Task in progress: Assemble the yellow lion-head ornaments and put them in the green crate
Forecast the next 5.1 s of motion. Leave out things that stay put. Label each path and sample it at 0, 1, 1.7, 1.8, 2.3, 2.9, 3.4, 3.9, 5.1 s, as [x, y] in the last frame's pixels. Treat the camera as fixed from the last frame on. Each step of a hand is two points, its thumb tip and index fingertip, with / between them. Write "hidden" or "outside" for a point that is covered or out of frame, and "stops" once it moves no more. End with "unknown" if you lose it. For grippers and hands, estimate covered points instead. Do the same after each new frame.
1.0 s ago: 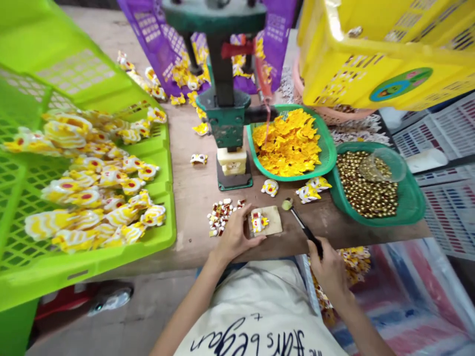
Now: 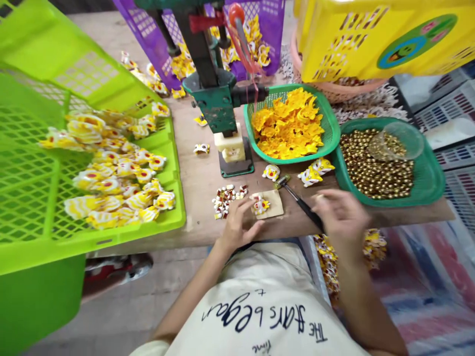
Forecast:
yellow and white lion-head face shell: [260, 205] [261, 201] [265, 199] [265, 199] [268, 203] [260, 195] [273, 200] [271, 205] [273, 206]
left hand: [261, 222]/[256, 202] [262, 212]/[257, 188] [270, 200]/[268, 188] [272, 201]/[269, 188] [271, 202]/[268, 189] [260, 198]/[257, 183] [231, 203]/[218, 186] [236, 196]/[228, 179] [183, 169]/[174, 158]
right hand: [302, 206]/[296, 202] [269, 212]/[265, 207] [275, 214]/[271, 205] [275, 214]/[274, 203] [281, 208]/[274, 200] [265, 204]/[269, 184] [271, 206]/[274, 190] [261, 215]/[271, 194] [265, 213]/[273, 196]

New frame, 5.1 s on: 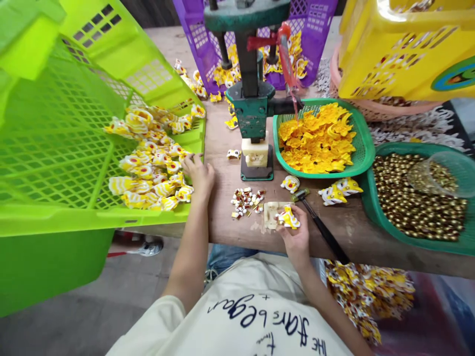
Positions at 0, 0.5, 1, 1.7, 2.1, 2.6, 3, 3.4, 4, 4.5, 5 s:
yellow and white lion-head face shell: [288, 219] [289, 219] [275, 210] [272, 219] [273, 221] [279, 214] [258, 197] [260, 202] [272, 214] [277, 216] [284, 221]
small white and yellow lion jaw piece: [233, 154] [230, 152] [260, 199] [262, 204] [266, 205] [274, 192] hidden hidden hidden hidden hidden
yellow lion-head back shell: hidden hidden hidden hidden hidden hidden hidden [325, 143] [289, 204] [291, 208] [288, 208]
left hand: [207, 166]/[202, 155] [231, 154]/[231, 151] [254, 205]/[259, 192] [263, 195]/[276, 191] [267, 198]/[282, 197] [273, 193]/[283, 184] [249, 180]/[264, 178] [252, 183]/[267, 185] [268, 193]/[281, 192] [274, 193]/[287, 195] [280, 197]/[292, 200]
right hand: [279, 224]/[289, 208] [286, 224]/[289, 208] [265, 218]/[272, 195] [264, 229]/[269, 206] [268, 232]/[269, 209] [270, 222]/[277, 199] [304, 163]/[300, 158] [321, 149]/[317, 150] [296, 211]/[297, 208] [299, 217]/[294, 205] [293, 216]/[290, 207]

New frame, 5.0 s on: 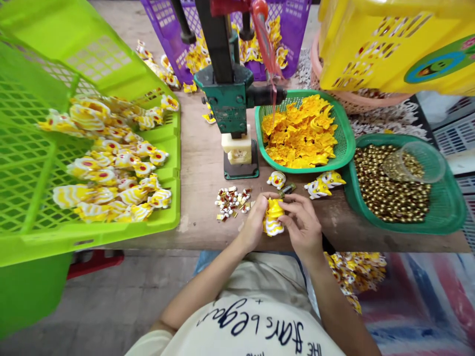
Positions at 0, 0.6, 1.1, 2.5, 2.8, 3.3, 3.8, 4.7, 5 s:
yellow and white lion-head face shell: [272, 222] [275, 218] [275, 215] [273, 216] [271, 215] [267, 218] [286, 225] [301, 228] [298, 227]
yellow lion-head back shell: [275, 208] [287, 206] [278, 207] [275, 211] [273, 209] [269, 211] [287, 222] [303, 226] [301, 224]
left hand: [267, 197]/[279, 198] [271, 207]/[278, 193] [270, 207]/[278, 193] [261, 211]/[277, 195] [267, 213]/[273, 198] [261, 215]/[266, 204] [292, 232]/[285, 223] [298, 240]/[305, 232] [297, 239]/[305, 223]
right hand: [281, 215]/[278, 206] [284, 216]/[287, 197] [281, 214]/[281, 200] [271, 222]/[277, 202] [271, 220]/[278, 199] [267, 221]/[266, 199] [312, 194]/[285, 213] [321, 194]/[299, 219] [323, 193]/[299, 214]

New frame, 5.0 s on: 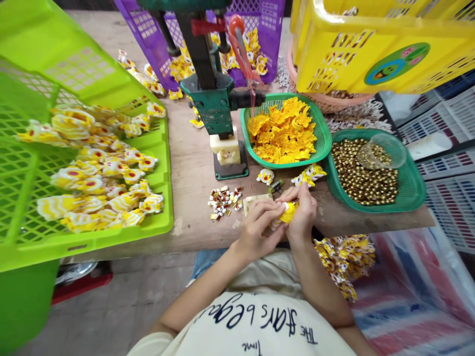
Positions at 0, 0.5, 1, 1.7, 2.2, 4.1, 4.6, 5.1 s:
yellow and white lion-head face shell: [286, 215] [262, 204] [258, 207] [237, 182] [230, 161] stops
yellow lion-head back shell: [288, 212] [262, 200] [262, 205] [238, 176] hidden hidden hidden hidden
left hand: [285, 226]/[290, 209] [253, 200]/[257, 194] [257, 216]/[255, 198] [241, 193]/[227, 183] [240, 166]/[224, 162] [216, 150]/[217, 142] [217, 150]/[219, 146] [216, 150]/[218, 148]
right hand: [304, 182]/[286, 203] [261, 206]/[264, 194] [261, 208]/[266, 200] [265, 205]/[266, 194] [250, 201]/[247, 195] unknown

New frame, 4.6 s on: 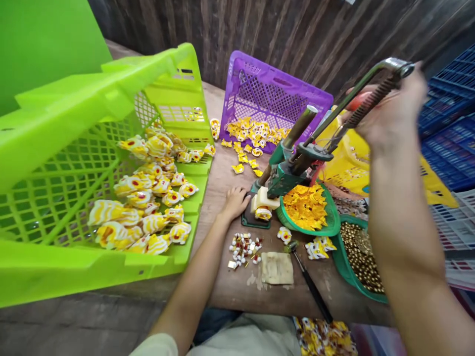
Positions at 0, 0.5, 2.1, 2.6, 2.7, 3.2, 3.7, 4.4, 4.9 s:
yellow and white lion-head face shell: [263, 213] [263, 213] [263, 213] [263, 213] [263, 213] [263, 213] [264, 219] [265, 240] [265, 242]
yellow lion-head back shell: hidden hidden hidden hidden hidden hidden [263, 211] [267, 228] [268, 229]
press lever with red knob: hidden hidden [303, 208] [308, 185] [309, 180] [314, 158] stops

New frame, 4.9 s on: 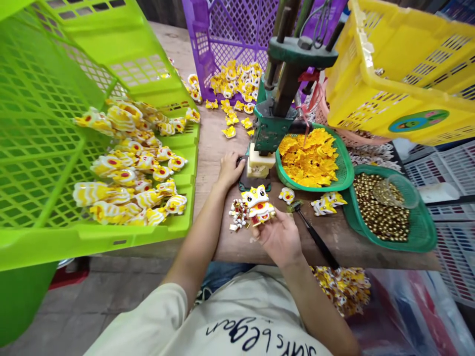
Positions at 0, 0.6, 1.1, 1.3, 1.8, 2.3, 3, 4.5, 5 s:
yellow and white lion-head face shell: [258, 205] [278, 217] [336, 226] [330, 224] [338, 219] stops
yellow lion-head back shell: [257, 192] [281, 206] [343, 226] [334, 223] [341, 216] stops
yellow and white lion-head face shell: hidden hidden hidden hidden hidden hidden [175, 165] [278, 223] [275, 226]
right hand: [271, 207]/[264, 208] [288, 205]/[270, 209] [331, 230]/[339, 221] [328, 226]/[338, 218] [334, 236]/[354, 225] [259, 223]/[253, 219] [259, 221]/[253, 218] [286, 230]/[284, 224] [279, 234]/[274, 231]

